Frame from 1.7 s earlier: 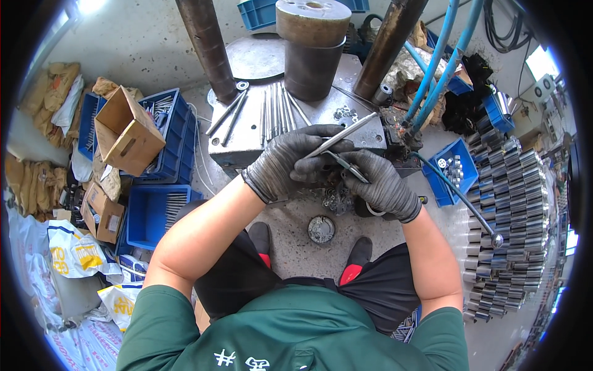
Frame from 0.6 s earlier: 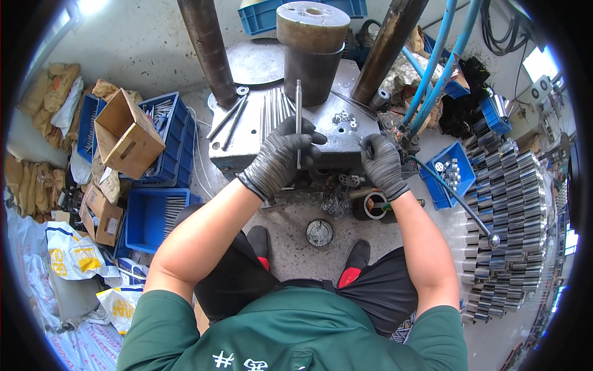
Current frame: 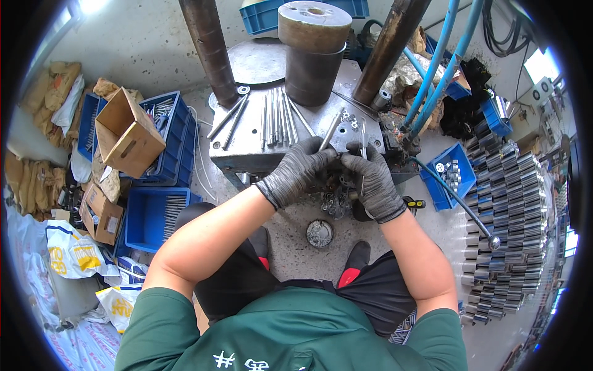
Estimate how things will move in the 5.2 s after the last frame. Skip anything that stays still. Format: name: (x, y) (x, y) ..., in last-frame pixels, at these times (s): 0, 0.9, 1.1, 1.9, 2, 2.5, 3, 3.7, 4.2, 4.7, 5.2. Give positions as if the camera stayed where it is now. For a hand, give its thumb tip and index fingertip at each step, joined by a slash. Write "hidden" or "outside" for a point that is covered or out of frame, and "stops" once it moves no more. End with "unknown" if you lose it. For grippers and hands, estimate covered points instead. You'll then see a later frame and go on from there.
metal circlip pliers: (364, 154) (351, 161) (350, 161) (381, 155) (381, 156) (363, 171) (360, 173) (370, 156) (374, 144) (374, 151) (358, 157)
steel rod: (327, 137) (304, 124) (306, 125) (331, 137) (330, 139) (333, 155) (331, 160) (308, 129) (241, 101) (241, 106) (240, 106)
left hand: (337, 151)/(335, 153) (318, 137)/(314, 138) (318, 136)/(314, 139) (319, 144)/(324, 131) (317, 146)/(323, 132) (330, 151)/(334, 150) (327, 156)/(340, 157) (307, 140)/(311, 136) (241, 117)/(247, 104) (247, 120)/(246, 113) (252, 121)/(251, 110)
right hand: (348, 161)/(349, 148) (363, 168)/(352, 144) (363, 168)/(352, 144) (379, 165)/(376, 141) (379, 169)/(374, 144) (366, 187)/(358, 161) (363, 189)/(354, 160) (368, 179)/(357, 162) (370, 165)/(363, 155) (375, 164)/(372, 149) (367, 160)/(359, 146)

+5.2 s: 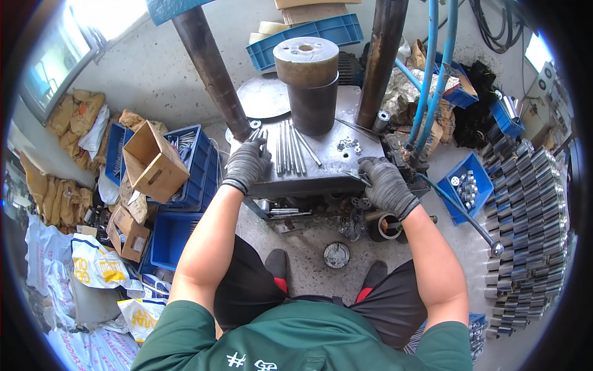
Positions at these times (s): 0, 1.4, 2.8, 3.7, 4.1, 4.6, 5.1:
metal circlip pliers: (362, 179) (371, 174) (374, 171) (359, 177) (383, 166) (391, 169) (368, 184)
steel rod: (251, 139) (246, 155) stops
steel rod: hidden (305, 152) (336, 154) (316, 149) (332, 150) (340, 158) (342, 170)
left hand: (264, 152)/(262, 142) (308, 154)/(317, 140) (347, 164)/(345, 164) (329, 157)/(328, 159) (328, 158)/(336, 165) (332, 169)/(329, 162) (331, 172)/(338, 163)
right hand: (370, 181)/(362, 168) (370, 175)/(372, 169) (363, 185)/(362, 165) (371, 188)/(360, 161) (381, 175)/(377, 154) (389, 180)/(385, 157) (372, 201)/(361, 178)

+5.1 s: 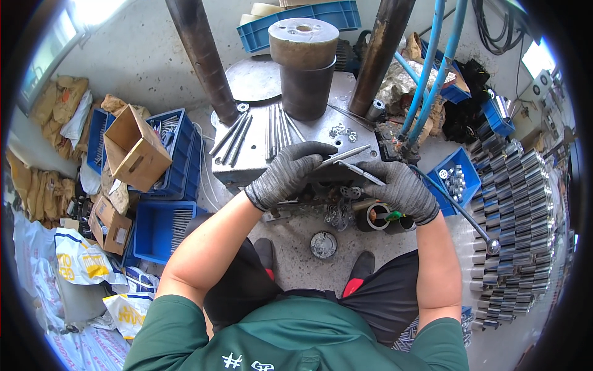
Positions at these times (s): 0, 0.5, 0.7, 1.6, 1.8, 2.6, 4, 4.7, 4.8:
metal circlip pliers: (364, 173) (352, 181) (348, 180) (374, 129) (364, 125) (378, 118) (350, 156) (347, 157) (355, 157)
steel rod: (337, 159) (337, 159) (334, 154) (298, 120) (306, 133) (310, 134) (299, 132) (306, 131) (311, 132)
left hand: (327, 160)/(333, 151) (319, 168)/(334, 156) (313, 161)/(335, 154) (304, 138)/(313, 123) (310, 140)/(320, 132) (314, 142)/(319, 132) (314, 137)/(312, 138) (320, 142)/(317, 142) (322, 141)/(321, 139)
right hand: (367, 192)/(356, 168) (357, 196)/(343, 172) (351, 196)/(339, 170) (369, 141)/(373, 133) (359, 137)/(368, 127) (365, 131)/(368, 126) (358, 176)/(353, 138) (364, 168)/(350, 145) (366, 167)/(354, 146)

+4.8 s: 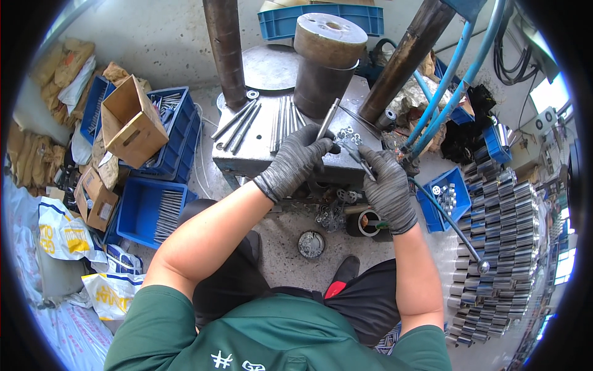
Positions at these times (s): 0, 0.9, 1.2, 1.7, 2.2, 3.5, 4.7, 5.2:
metal circlip pliers: (361, 162) (385, 170) (366, 182) (364, 183) (365, 182) (370, 160) (361, 159) (348, 164)
steel rod: (322, 130) (338, 155) (343, 166) (337, 170) (338, 166) (254, 116) hidden hidden
left hand: (333, 141)/(331, 139) (327, 161)/(337, 149) (336, 166)/(346, 158) (336, 165)/(343, 167) (334, 161)/(344, 162) (254, 125)/(262, 113) (277, 124)/(278, 113) (268, 107)/(274, 102)
right hand: (371, 174)/(363, 151) (383, 184)/(381, 160) (367, 196)/(362, 173) (362, 198)/(359, 176) (366, 195)/(363, 167) (368, 184)/(362, 163) (367, 168)/(362, 146) (357, 170)/(353, 154)

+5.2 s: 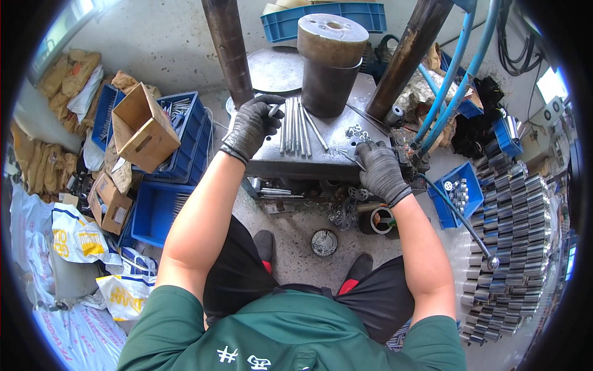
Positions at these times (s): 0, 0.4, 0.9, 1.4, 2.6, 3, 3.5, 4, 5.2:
metal circlip pliers: (358, 162) (373, 166) (397, 156) (388, 162) (372, 169) (403, 153) (394, 170) (370, 182) (358, 179)
steel rod: (271, 114) (310, 123) (334, 139) (360, 154) (334, 128) (349, 136) (357, 155) (358, 162) (325, 122)
left hand: (276, 109)/(282, 103) (313, 120)/(315, 120) (334, 151)/(329, 146) (363, 168)/(361, 166) (341, 145)/(341, 147) (343, 148)/(345, 143) (344, 159)/(348, 152) (344, 163)/(354, 155) (320, 139)/(330, 117)
right hand: (367, 168)/(363, 152) (371, 167)/(371, 158) (377, 165)/(383, 142) (366, 172)/(371, 155) (385, 180)/(375, 154) (398, 166)/(399, 145) (394, 185)/(390, 164) (374, 199)/(365, 176) (364, 189)/(360, 168)

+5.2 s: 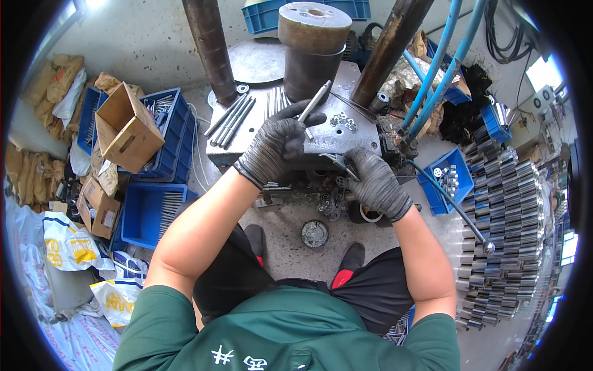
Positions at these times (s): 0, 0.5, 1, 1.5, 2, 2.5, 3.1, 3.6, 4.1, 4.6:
metal circlip pliers: (345, 167) (341, 153) (344, 152) (357, 148) (359, 152) (364, 136) (384, 123) (374, 133) (374, 138) (371, 126)
steel rod: (308, 110) (298, 112) (295, 111) (303, 116) (304, 118) (309, 121) (312, 126) (337, 135) (336, 130) (317, 124)
left hand: (303, 127)/(313, 106) (298, 123)/(308, 108) (303, 124)/(309, 104) (312, 131)/(317, 112) (312, 131)/(316, 115) (318, 133)/(320, 119) (323, 134)/(323, 126) (351, 146)/(348, 141) (349, 142)/(346, 137) (332, 131)/(328, 129)
right hand: (351, 177)/(346, 157) (350, 161)/(349, 143) (352, 157)/(350, 143) (357, 149)/(358, 143) (360, 154)/(361, 150) (356, 138)/(364, 137) (367, 131)/(372, 128) (353, 142)/(358, 137) (354, 145)/(357, 139) (364, 136)/(370, 128)

